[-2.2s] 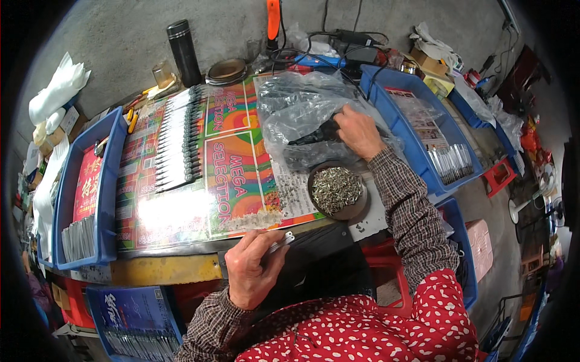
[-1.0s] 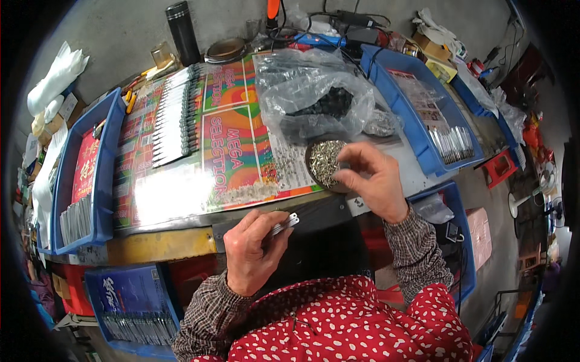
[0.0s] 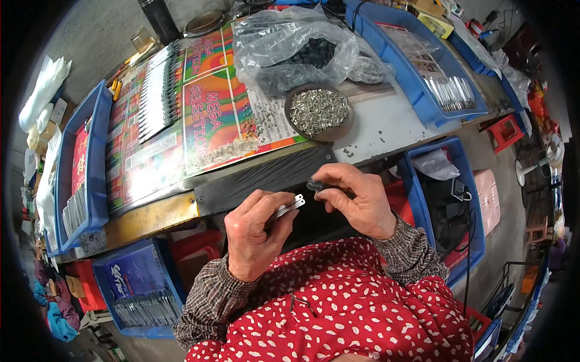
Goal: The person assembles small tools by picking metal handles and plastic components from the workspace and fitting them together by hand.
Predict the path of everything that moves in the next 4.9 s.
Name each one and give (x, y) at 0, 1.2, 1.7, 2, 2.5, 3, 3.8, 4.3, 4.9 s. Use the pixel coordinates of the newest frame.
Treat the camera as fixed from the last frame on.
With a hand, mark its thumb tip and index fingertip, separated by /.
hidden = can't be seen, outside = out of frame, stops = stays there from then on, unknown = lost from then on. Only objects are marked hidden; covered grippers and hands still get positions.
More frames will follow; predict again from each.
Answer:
pair of metal compass legs: (286, 207) (296, 215) (296, 222) (296, 227) (296, 224) (283, 210) (274, 205) (276, 211) (287, 215)
dark plastic compass head: (316, 186) (317, 203) (312, 213) (311, 219) (310, 217) (298, 200) (288, 196) (290, 201) (299, 205)
left hand: (289, 212)/(288, 198) (297, 222)/(298, 208) (302, 227)/(301, 211) (302, 229)/(301, 216) (299, 226)/(299, 212) (287, 209)/(285, 196) (278, 207)/(274, 193) (280, 211)/(278, 200) (292, 218)/(289, 204)
right hand: (320, 192)/(313, 176) (329, 201)/(320, 195) (317, 218)/(311, 201) (314, 224)/(310, 211) (313, 221)/(309, 209) (336, 164)/(338, 149) (340, 147)/(341, 130) (345, 140)/(344, 132) (306, 206)/(309, 196)

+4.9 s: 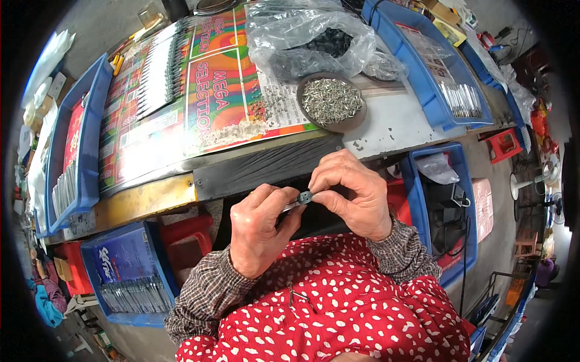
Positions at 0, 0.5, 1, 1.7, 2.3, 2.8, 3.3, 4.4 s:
pair of metal compass legs: (291, 205) (297, 207) hidden hidden (292, 190) (286, 193) (281, 196) (293, 202)
dark plastic compass head: (305, 196) (306, 199) (303, 201) (304, 196) (303, 183) (291, 183) (295, 186) (302, 195)
right hand: (313, 198)/(318, 187) (310, 197)/(316, 187) (312, 202)/(310, 190) (311, 198)/(314, 185) (344, 153)/(348, 136) (341, 142)/(346, 120) (346, 135)/(349, 127) (311, 200)/(313, 188)

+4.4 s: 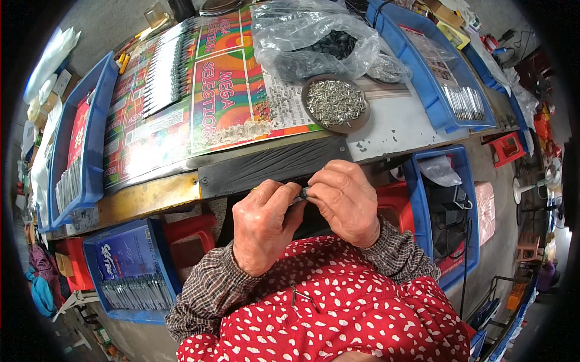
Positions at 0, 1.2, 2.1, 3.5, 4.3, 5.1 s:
pair of metal compass legs: (295, 200) (220, 170) (165, 108) (175, 32) (172, 33) hidden
dark plastic compass head: (304, 193) (235, 159) (177, 101) (188, 27) (189, 26) hidden
left hand: (297, 207)/(297, 188) (227, 171)/(223, 156) (174, 110)/(170, 101) (173, 46)/(177, 38) (168, 52)/(179, 39) (106, 136)/(108, 124)
right hand: (314, 199)/(316, 187) (441, 184)/(355, 145) (393, 148)/(343, 133) (375, 160)/(362, 162) (372, 153)/(357, 157) (359, 144)/(358, 146)

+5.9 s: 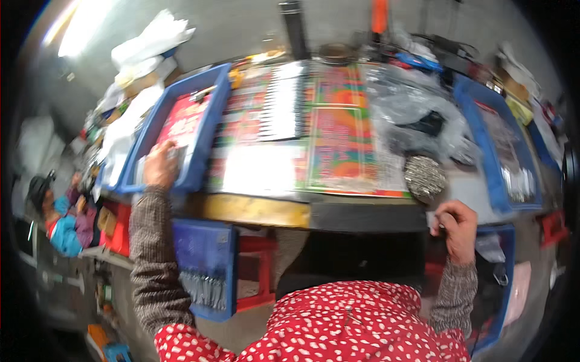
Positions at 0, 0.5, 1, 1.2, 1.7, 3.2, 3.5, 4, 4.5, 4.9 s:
metal compass leg: (174, 156) (156, 160) (156, 155) (177, 152) (252, 175) (390, 236) (392, 238) (390, 239) (405, 209) (415, 155)
metal compass leg: hidden hidden hidden hidden (514, 172) (399, 238) (396, 238) (395, 239) (409, 209) (420, 156)
left hand: (170, 158)/(172, 144) (154, 162)/(153, 153) (157, 147)/(155, 140) (183, 144)/(181, 135) (254, 170)/(257, 166) (394, 239)/(392, 234) (394, 239)/(393, 235) (393, 237)/(396, 234) (409, 206)/(410, 203) (423, 147)/(422, 148)
right hand: (439, 211)/(437, 213) (492, 182)/(493, 180) (512, 173)/(511, 166) (508, 173)/(508, 162) (510, 175)/(512, 166) (394, 248)/(394, 216) (391, 247)/(393, 217) (390, 248)/(391, 216) (402, 218)/(402, 184) (415, 164)/(415, 127)

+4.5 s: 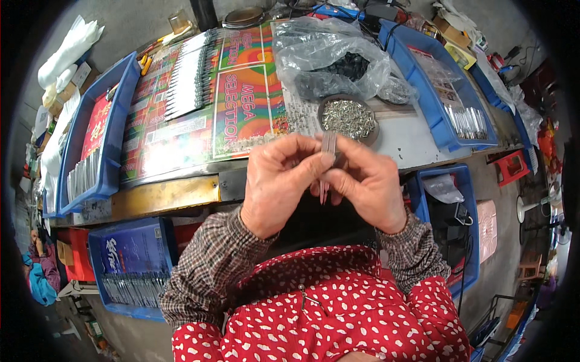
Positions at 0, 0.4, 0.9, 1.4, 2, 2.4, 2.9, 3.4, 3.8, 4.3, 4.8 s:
metal compass leg: (325, 161) (324, 97) (319, 174) (305, 157) (288, 165) (292, 173) (322, 201) (323, 208) (318, 215) (318, 224) (318, 218)
metal compass leg: (331, 161) (330, 97) (323, 178) (306, 159) (289, 167) (294, 175) (323, 202) (324, 210) (320, 217) (319, 225) (319, 220)
dark plastic compass head: hidden hidden hidden hidden hidden (364, 92) (353, 180) (344, 196) (335, 208) (332, 218) (332, 214)
left hand: (327, 157)/(330, 154) (330, 86)/(331, 87) (325, 165)/(324, 162) (309, 162)/(308, 147) (291, 172)/(288, 158) (295, 180)/(293, 166) (324, 208)/(327, 193) (326, 214)/(330, 200) (325, 219)/(326, 205) (322, 227)/(324, 213) (321, 221)/(323, 207)
right hand: (324, 173)/(319, 134) (325, 107)/(323, 67) (339, 159)/(330, 143) (347, 118)/(346, 112) (349, 71)/(348, 71) (363, 96)/(363, 87) (361, 180)/(358, 170) (353, 194)/(348, 186) (343, 207)/(337, 196) (336, 219)/(331, 210) (337, 217)/(334, 201)

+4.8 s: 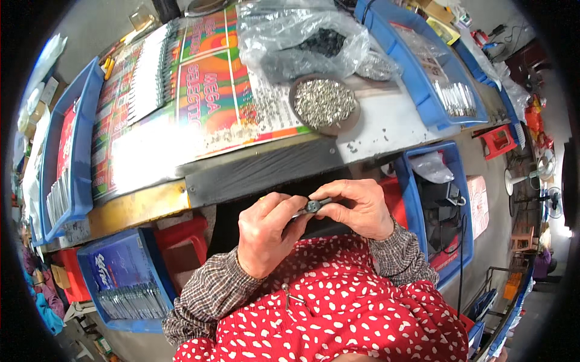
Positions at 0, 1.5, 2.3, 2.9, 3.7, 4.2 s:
metal compass leg: (299, 213) (293, 207) hidden hidden hidden (279, 198)
metal compass leg: (300, 214) (294, 209) hidden hidden hidden (280, 200)
dark plastic compass head: (314, 206) (306, 200) (308, 200) (303, 199) (287, 183) (295, 188)
left hand: (302, 215)/(302, 200) (298, 212)/(296, 196) (302, 210)/(303, 194) (300, 209)/(301, 194) (278, 194)/(275, 181) (284, 200)/(282, 186)
right hand: (320, 209)/(315, 192) (311, 196)/(315, 186) (311, 197)/(316, 188) (311, 199)/(313, 188) (334, 141)/(335, 124) (324, 168)/(329, 161)

